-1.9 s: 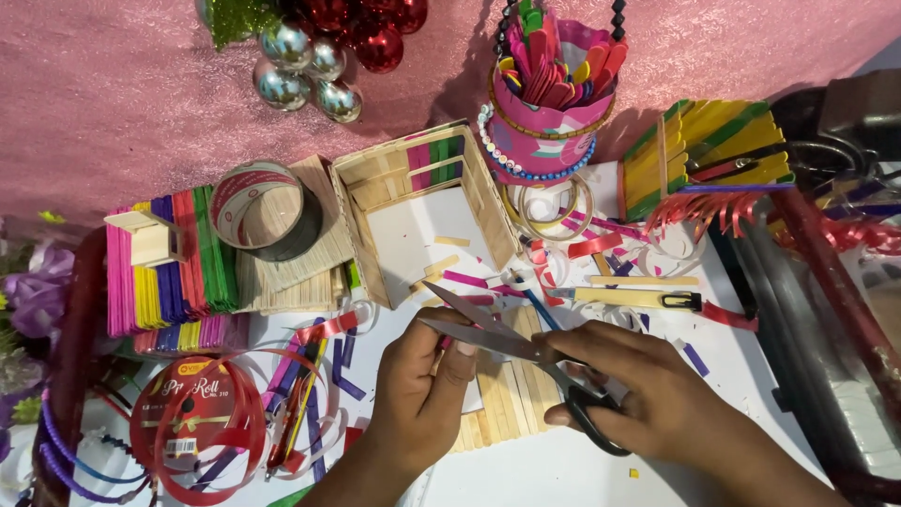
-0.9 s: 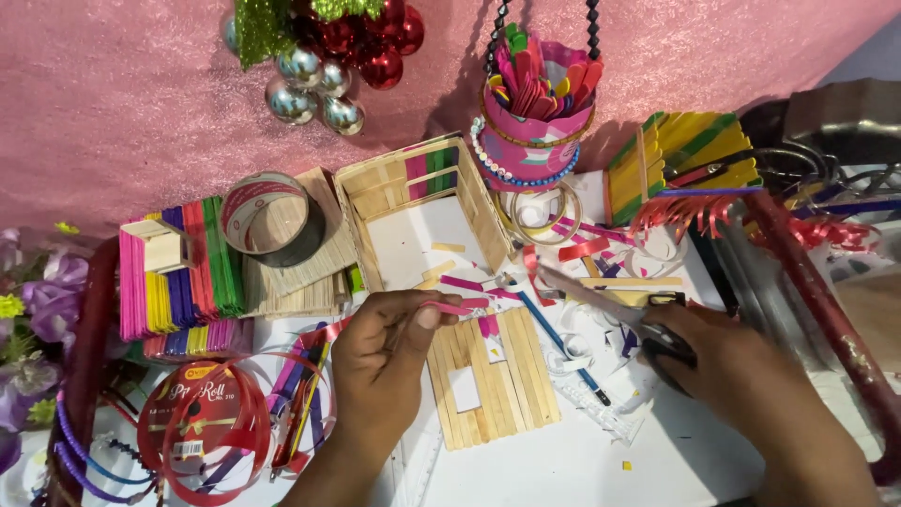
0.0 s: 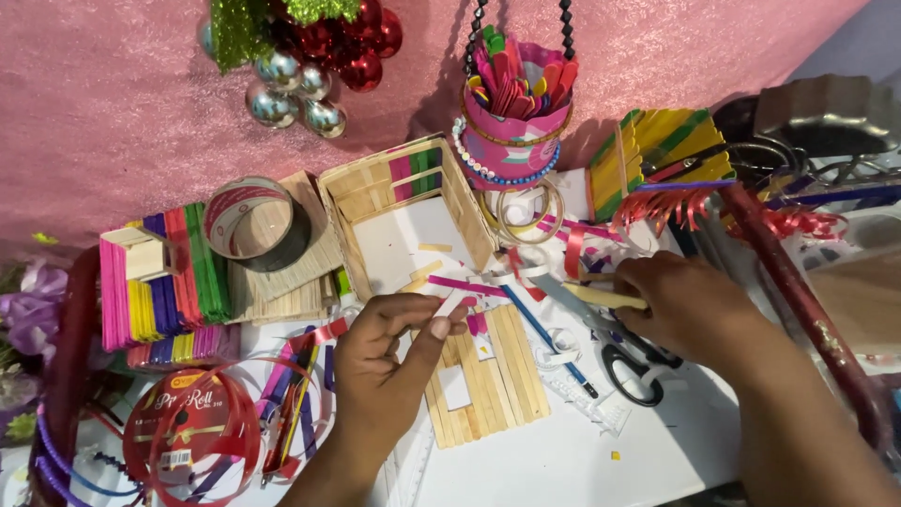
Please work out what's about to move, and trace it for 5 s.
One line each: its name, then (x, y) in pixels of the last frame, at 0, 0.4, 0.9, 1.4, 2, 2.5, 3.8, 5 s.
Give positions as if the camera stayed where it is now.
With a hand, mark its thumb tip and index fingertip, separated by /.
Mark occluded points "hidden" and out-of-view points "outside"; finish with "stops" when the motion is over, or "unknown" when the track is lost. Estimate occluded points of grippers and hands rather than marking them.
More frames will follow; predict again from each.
yellow utility knife: (611, 297) (632, 283) (523, 311) (539, 306) (528, 308) (501, 316) (483, 321) (470, 330)
short pink strip with white backing: (450, 303) (469, 319) (488, 330) (481, 338) (448, 324) (459, 322) (459, 316) (450, 318)
left hand: (443, 322)/(436, 307) (458, 336)/(450, 328) (469, 335)/(469, 328) (487, 348)/(489, 331) (439, 328)/(461, 301) (449, 327)/(459, 301) (456, 329)/(446, 301) (451, 333)/(441, 308)
right hand: (626, 317)/(618, 294) (674, 308)/(668, 287) (504, 337)/(513, 339) (508, 339)/(513, 349) (515, 336)/(488, 317) (515, 341)/(485, 312) (497, 336)/(461, 292) (489, 344)/(459, 318)

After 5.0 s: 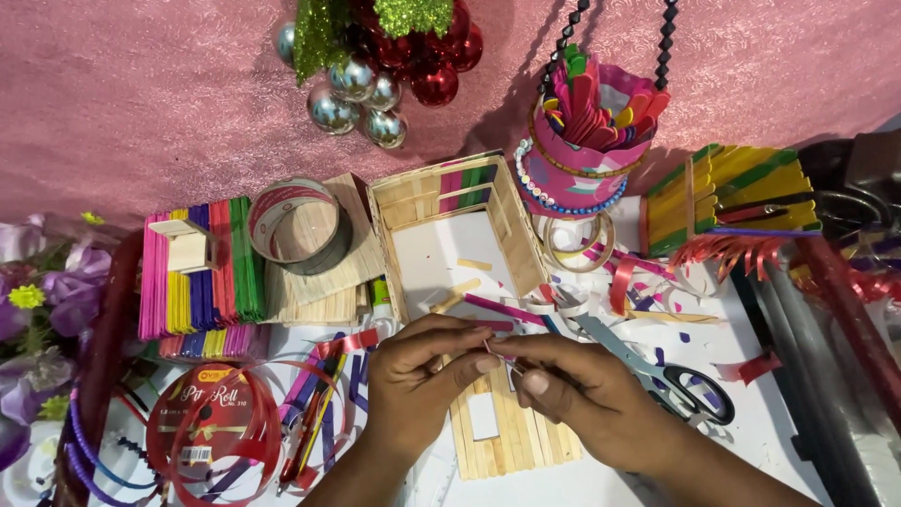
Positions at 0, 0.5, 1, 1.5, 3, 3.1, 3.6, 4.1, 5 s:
yellow utility knife: (520, 370) (518, 368) (518, 365) (518, 367) (522, 372) (523, 373) (575, 404) (662, 327) (693, 342)
short pink strip with white backing: (491, 348) (491, 347) (492, 347) (492, 349) (496, 353) (496, 353) (444, 340) (438, 345) (519, 412)
left hand: (491, 364)/(484, 337) (493, 363)/(486, 336) (492, 361)/(488, 334) (495, 362)/(488, 335) (496, 365)/(489, 341) (495, 365)/(490, 339) (427, 364)/(408, 333) (416, 354)/(402, 295) (495, 433)/(491, 399)
right hand: (532, 381)/(500, 347) (532, 383)/(500, 349) (533, 379)/(501, 349) (533, 381)/(499, 352) (536, 381)/(500, 353) (536, 379)/(500, 352) (566, 370)/(534, 339) (667, 352)/(652, 324) (549, 383)/(547, 431)

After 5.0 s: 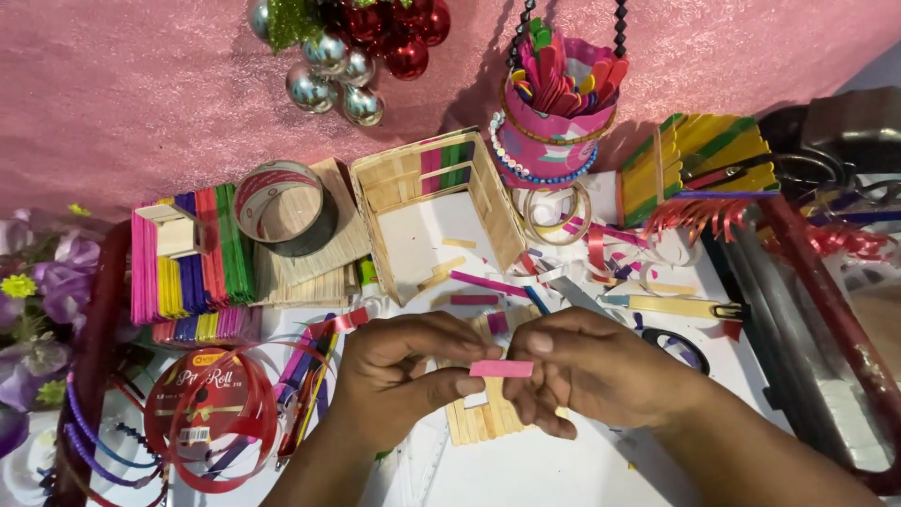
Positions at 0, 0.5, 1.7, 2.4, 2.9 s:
short pink strip with white backing: (501, 369) (513, 385) (473, 351) (471, 353) (465, 357)
left hand: (479, 388)/(474, 357) (489, 397)/(484, 368) (462, 360)/(468, 347) (460, 365)/(467, 346) (438, 358)/(455, 352)
right hand: (528, 342)/(528, 387) (544, 377)/(540, 398) (497, 367)/(487, 338) (494, 361)/(480, 342) (487, 357)/(482, 349)

